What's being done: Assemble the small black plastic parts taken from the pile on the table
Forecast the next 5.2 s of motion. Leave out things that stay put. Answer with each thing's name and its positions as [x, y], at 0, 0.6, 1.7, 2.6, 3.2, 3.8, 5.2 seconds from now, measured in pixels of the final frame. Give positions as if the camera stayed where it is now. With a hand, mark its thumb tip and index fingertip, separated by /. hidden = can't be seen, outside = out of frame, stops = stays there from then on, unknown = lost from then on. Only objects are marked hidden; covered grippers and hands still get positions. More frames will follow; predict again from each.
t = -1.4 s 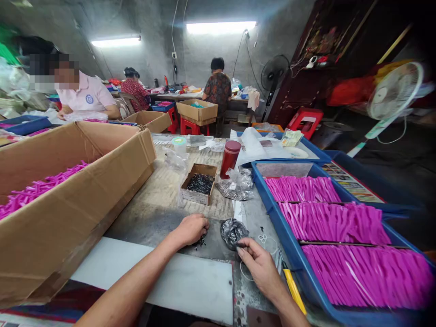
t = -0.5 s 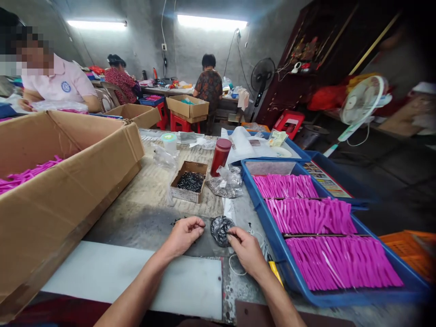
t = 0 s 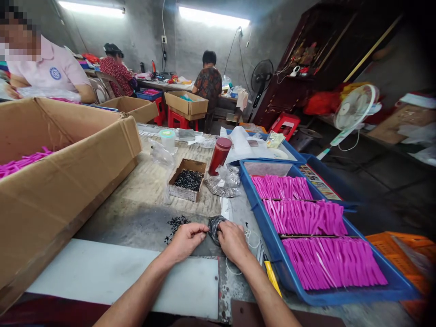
small black plastic part: [207, 233] [207, 236] [216, 234] [216, 234] [218, 236] stops
left hand: [204, 236]/[211, 234] [205, 240]/[207, 239] [216, 235]/[216, 235] [217, 237]/[214, 237] [219, 239]/[217, 240] stops
right hand: [221, 231]/[218, 232] [225, 235]/[220, 236] [219, 241]/[216, 238] [220, 235]/[220, 238] [220, 237]/[221, 240] [221, 236]/[222, 237] [221, 237]/[220, 243]

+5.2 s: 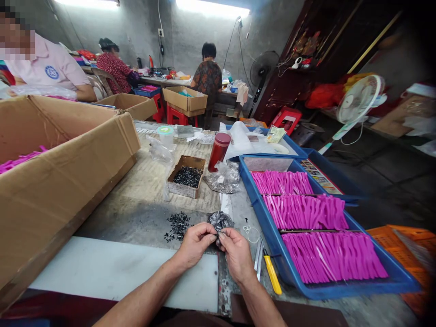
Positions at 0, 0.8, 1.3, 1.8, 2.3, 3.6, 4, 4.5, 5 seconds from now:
small black plastic part: [217, 234] [217, 235] [217, 234] [186, 180] hidden hidden hidden hidden hidden
small black plastic part: hidden hidden hidden hidden hidden [204, 226] [207, 229] [211, 232] [215, 230]
thin metal tool: [222, 234] [222, 235] [221, 233] [227, 232] [231, 234] hidden hidden [225, 225] [226, 226]
left hand: [215, 236]/[216, 238] [214, 236]/[216, 239] [215, 236]/[215, 239] [185, 182]/[186, 182] [185, 216]/[189, 219] [198, 228]/[206, 229] [203, 229]/[212, 231] [208, 236]/[214, 231] [213, 235]/[219, 232]
right hand: [220, 233]/[219, 238] [219, 233]/[218, 239] [219, 233]/[218, 240] [228, 235]/[223, 233] [231, 236]/[227, 233] [225, 227]/[220, 230] [225, 228]/[221, 230] [227, 227]/[222, 226] [225, 229]/[224, 223]

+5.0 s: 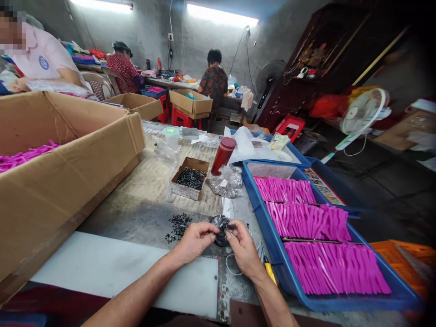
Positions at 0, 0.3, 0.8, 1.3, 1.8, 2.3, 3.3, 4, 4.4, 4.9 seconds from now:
small black plastic part: [217, 233] [223, 232] [224, 232] [223, 232] [222, 231] [223, 232] [222, 233] [195, 183] hidden hidden
thin metal tool: [228, 230] [229, 229] [228, 229] [227, 229] [229, 230] [229, 232] [226, 234] [235, 231] [238, 235] [237, 238]
left hand: [216, 238]/[221, 236] [220, 236]/[225, 235] [224, 237]/[225, 236] [224, 237]/[222, 237] [222, 236]/[222, 230] [219, 239]/[224, 234] [214, 241]/[225, 234] [195, 189]/[197, 182] [192, 198]/[197, 200] [195, 226]/[195, 230]
right hand: [228, 233]/[226, 227] [227, 232]/[227, 226] [224, 231]/[226, 225] [224, 231]/[226, 225] [227, 233]/[229, 225] [226, 233]/[228, 228] [224, 239]/[224, 229] [232, 236]/[234, 228] [234, 238]/[235, 230] [234, 240]/[234, 235]

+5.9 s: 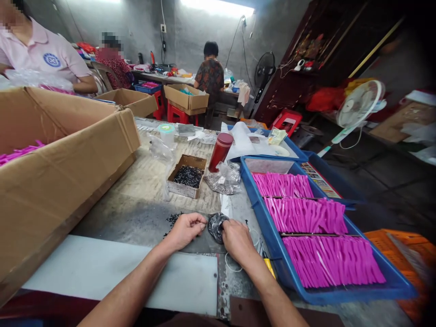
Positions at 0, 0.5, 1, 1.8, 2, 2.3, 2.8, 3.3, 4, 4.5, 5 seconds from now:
right hand: [227, 230]/[224, 231] [224, 228]/[220, 229] [221, 227]/[218, 229] [223, 231]/[216, 226] [224, 232]/[216, 226] [223, 231]/[216, 226] [223, 230]/[215, 226] [223, 231]/[215, 227] [223, 231]/[218, 232] stops

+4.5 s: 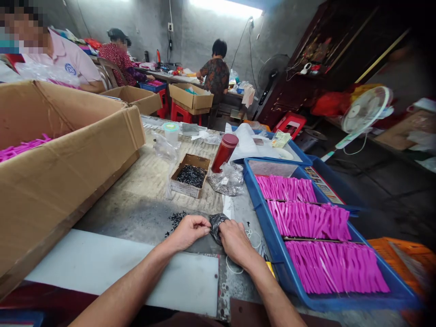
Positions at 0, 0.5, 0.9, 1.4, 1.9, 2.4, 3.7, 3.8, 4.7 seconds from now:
right hand: [225, 232]/[219, 234] [227, 231]/[222, 234] [227, 233]/[218, 224] [223, 231]/[221, 232] [220, 231]/[219, 232] [222, 230]/[220, 232] [221, 231]/[218, 233] [220, 231]/[218, 234] [217, 231]/[214, 233]

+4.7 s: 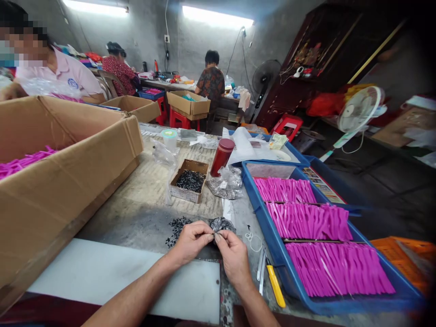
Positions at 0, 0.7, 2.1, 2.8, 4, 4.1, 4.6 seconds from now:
small black plastic part: [214, 234] [192, 186] hidden hidden hidden hidden hidden
small black plastic part: hidden hidden [201, 223] [207, 229] stops
thin metal tool: [218, 233] [231, 236] [226, 232] hidden hidden hidden [226, 234]
left hand: [214, 235]/[215, 241] [190, 189]/[193, 189] [202, 224]/[199, 225] [204, 236]/[207, 233] [206, 235]/[211, 233] stops
right hand: [217, 236]/[214, 238] [231, 240]/[226, 235] [228, 235]/[223, 234] [223, 235]/[220, 236] [225, 235]/[223, 238] [226, 235]/[222, 237] [228, 236]/[224, 240]

